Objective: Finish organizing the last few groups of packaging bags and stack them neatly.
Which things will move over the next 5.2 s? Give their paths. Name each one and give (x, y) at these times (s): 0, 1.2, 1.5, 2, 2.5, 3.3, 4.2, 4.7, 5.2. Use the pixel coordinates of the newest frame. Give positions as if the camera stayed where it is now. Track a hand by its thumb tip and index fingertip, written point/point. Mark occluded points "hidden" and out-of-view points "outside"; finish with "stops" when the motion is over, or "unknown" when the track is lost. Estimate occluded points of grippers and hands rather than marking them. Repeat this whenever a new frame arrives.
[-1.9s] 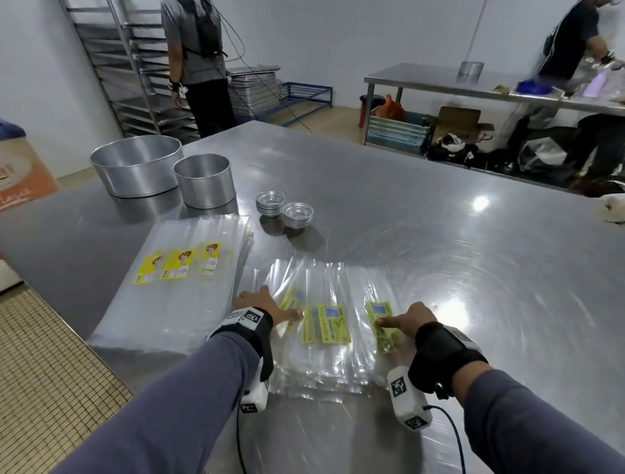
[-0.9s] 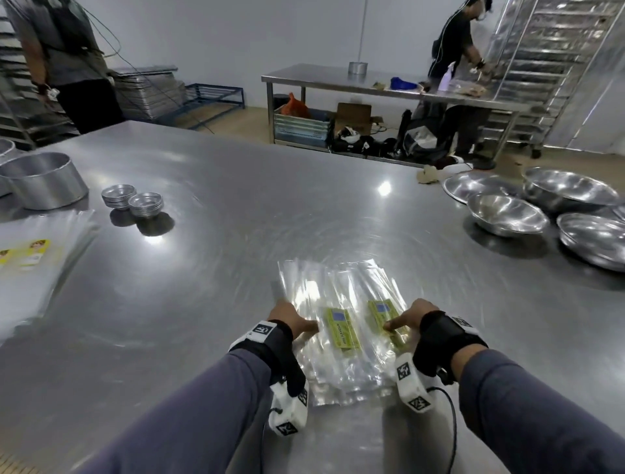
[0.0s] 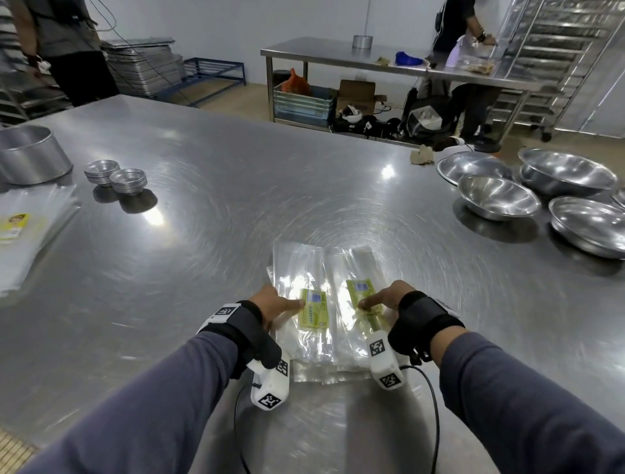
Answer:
clear bags with green labels: (327, 313) (337, 317) (339, 316) (324, 313) (320, 312) stops
left hand: (311, 302)/(283, 296) (317, 314)/(289, 307) (309, 309)/(275, 284) (285, 269)/(282, 294) (316, 290)/(279, 290) (302, 309)/(265, 290) (301, 312)/(266, 291) stops
right hand: (357, 311)/(380, 303) (418, 283)/(429, 265) (414, 289)/(425, 283) (356, 304)/(366, 293) (333, 284)/(355, 286) (352, 316)/(382, 303) (352, 317)/(374, 302) (351, 313)/(368, 306) (368, 295)/(386, 281)

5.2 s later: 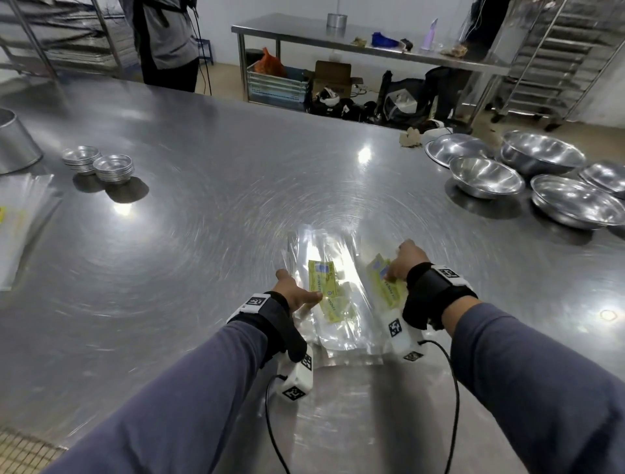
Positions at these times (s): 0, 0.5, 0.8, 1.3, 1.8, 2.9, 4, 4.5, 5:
clear bags with green labels: (334, 295) (341, 293) (334, 292) (325, 286) (348, 241) (347, 236) (353, 223) (349, 228) (354, 223)
left hand: (320, 295)/(281, 275) (303, 264)/(306, 286) (317, 261)/(300, 278) (328, 283)/(303, 272) (336, 246)/(323, 218) (353, 243)/(337, 220) (356, 231)/(357, 221) stops
right hand: (384, 273)/(398, 258) (362, 278)/(373, 266) (344, 271)/(351, 275) (344, 285)/(346, 272) (366, 240)/(370, 218) (347, 224)/(359, 209) (353, 189)/(418, 141) (368, 173)/(386, 144) (416, 178)/(364, 187)

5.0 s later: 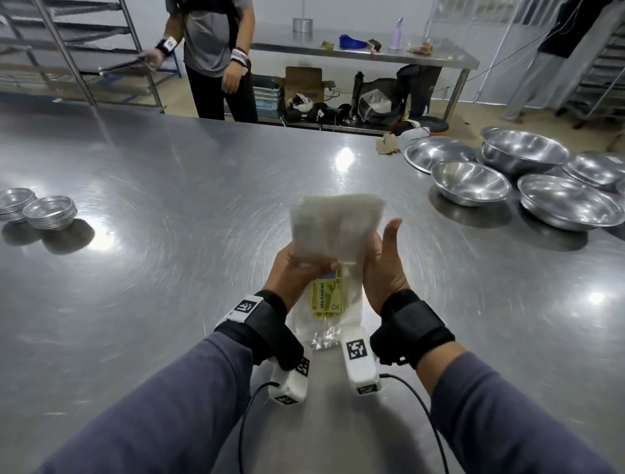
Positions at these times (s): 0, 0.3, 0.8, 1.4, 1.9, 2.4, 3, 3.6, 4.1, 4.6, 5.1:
clear bags with green labels: (330, 266) (332, 266) (335, 266) (331, 282) (372, 269) (372, 319) (374, 304) (371, 301) (369, 302) (369, 303) (368, 293)
left hand: (335, 268)/(332, 258) (334, 263)/(329, 250) (338, 263)/(333, 252) (340, 269)/(333, 256) (324, 291)/(315, 275) (326, 329)/(323, 313) (317, 305)/(316, 290) (326, 308)/(312, 282) (314, 300)/(308, 279) (308, 303)/(304, 281) (305, 289)/(309, 277)
right hand: (397, 211)/(338, 221) (413, 238)/(366, 241) (378, 231)/(372, 215) (329, 246)/(326, 221) (416, 246)/(418, 238) (413, 315)/(414, 305) (413, 310)/(420, 292) (414, 311)/(429, 291) (416, 310)/(427, 289) (417, 310)/(425, 292) (422, 300)/(423, 282)

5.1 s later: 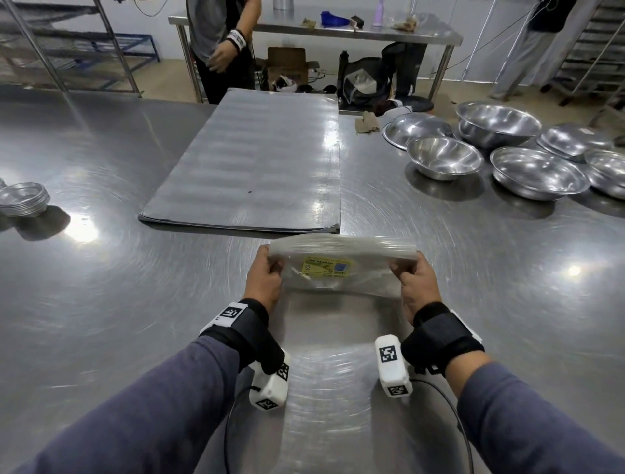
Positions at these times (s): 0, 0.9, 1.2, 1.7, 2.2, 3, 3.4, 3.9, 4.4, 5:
clear bags with green labels: (340, 264) (341, 266) (342, 263) (339, 256) (339, 257) (464, 349) outside outside outside outside
left hand: (279, 263)/(282, 251) (277, 265)/(282, 252) (276, 272)/(285, 247) (273, 265)/(288, 245) (275, 257)/(287, 246) (379, 336)/(391, 344) (480, 458)/(492, 468) outside outside outside
right hand: (391, 269)/(392, 252) (392, 270)/(391, 252) (394, 268)/(391, 249) (394, 266)/(386, 249) (399, 269)/(393, 257) (534, 350)/(545, 354) outside outside outside outside

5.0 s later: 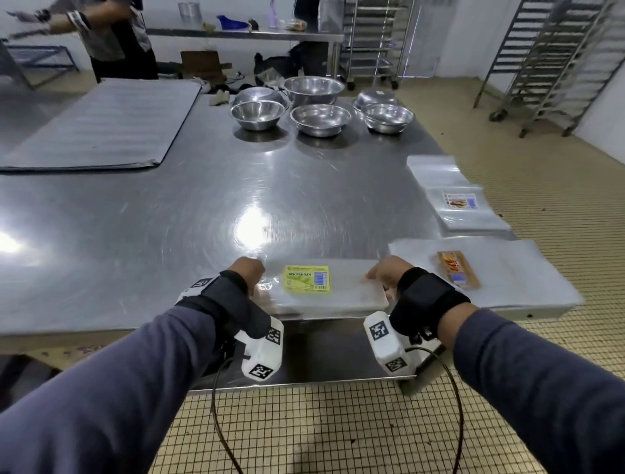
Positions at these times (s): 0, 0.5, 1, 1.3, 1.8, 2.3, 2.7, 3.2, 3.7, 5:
left hand: (259, 271)/(255, 273) (268, 274)/(264, 275) (280, 265)/(262, 269) (294, 283)/(264, 234) (283, 321)/(290, 250) (299, 305)/(277, 239) (275, 265)/(265, 271) (278, 267)/(266, 272) (253, 278)/(236, 261) outside
right hand: (368, 277)/(371, 276) (375, 276)/(378, 275) (375, 274)/(382, 269) (351, 266)/(371, 236) (365, 321)/(341, 252) (350, 301)/(356, 241) (371, 269)/(389, 260) (368, 275)/(383, 269) (314, 276)/(324, 246) outside

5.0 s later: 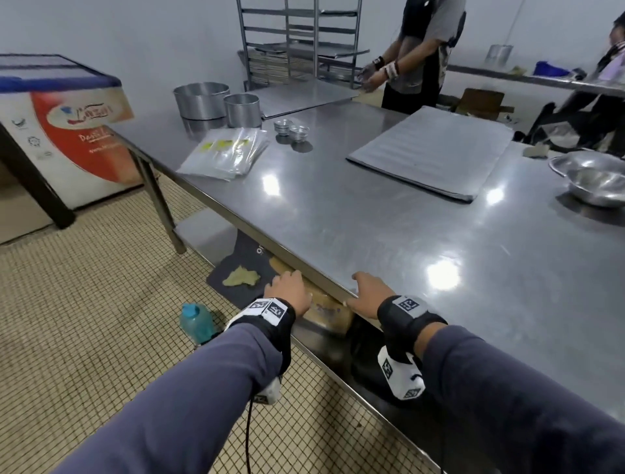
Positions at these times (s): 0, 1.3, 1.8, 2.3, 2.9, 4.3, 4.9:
clear bags with yellow cartoon labels: (225, 152) (225, 152) (225, 153) (232, 157) (260, 170) (315, 182) (453, 239)
left hand: (306, 288)/(295, 275) (236, 167)/(232, 161) (216, 153)/(196, 151) (223, 158)/(206, 157) (253, 172)/(245, 174) (307, 183)/(305, 180) (441, 227)/(424, 229)
right hand: (341, 298)/(349, 275) (257, 171)/(270, 165) (238, 152)/(260, 156) (241, 155)/(253, 160) (264, 169)/(273, 173) (322, 189)/(327, 185) (464, 240)/(475, 242)

